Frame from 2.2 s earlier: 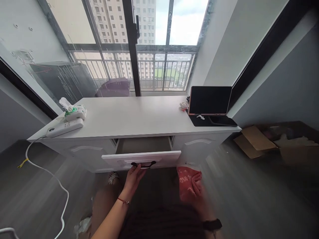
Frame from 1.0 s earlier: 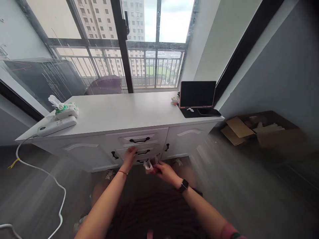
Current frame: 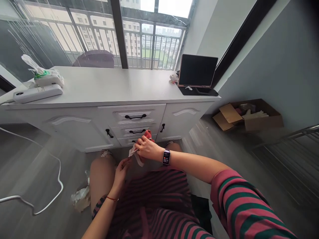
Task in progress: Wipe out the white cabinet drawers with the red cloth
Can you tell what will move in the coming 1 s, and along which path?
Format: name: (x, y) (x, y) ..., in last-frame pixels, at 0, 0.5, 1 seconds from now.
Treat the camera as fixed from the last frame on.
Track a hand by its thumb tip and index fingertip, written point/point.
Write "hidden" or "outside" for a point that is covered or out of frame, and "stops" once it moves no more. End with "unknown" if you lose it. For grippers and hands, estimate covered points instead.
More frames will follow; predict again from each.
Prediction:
left hand: (130, 161)/(128, 159) (158, 158)/(153, 149) (160, 160)/(155, 149)
right hand: (139, 152)/(142, 152) (132, 155)/(135, 154) (132, 154)/(135, 155)

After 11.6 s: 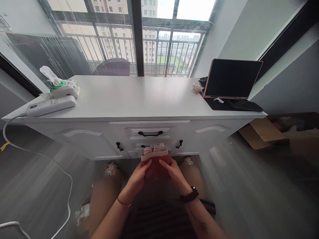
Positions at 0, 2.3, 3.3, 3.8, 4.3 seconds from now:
white drawer with black handle: (150, 130) (149, 134) (150, 153) stops
red cloth with white trim: (156, 164) (183, 212) outside (179, 234) (166, 230)
left hand: (151, 160)/(152, 157) (147, 139)/(144, 141) (149, 156)/(144, 162) stops
right hand: (161, 159)/(158, 157) (181, 198)/(176, 202) (182, 228)/(174, 225) (180, 220)/(172, 221) (170, 220)/(161, 211)

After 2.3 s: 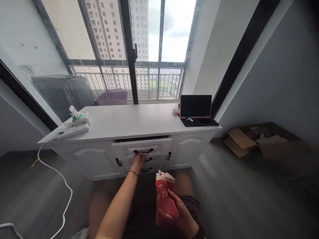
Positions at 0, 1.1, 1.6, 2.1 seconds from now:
white drawer with black handle: (143, 147) (143, 162) stops
red cloth with white trim: (165, 199) (162, 218) (162, 213) (154, 211)
left hand: (142, 152)/(139, 153) (143, 164)/(139, 169) stops
right hand: (164, 189)/(161, 194) (163, 206)/(159, 208) (163, 203)/(158, 207) (156, 202)/(151, 201)

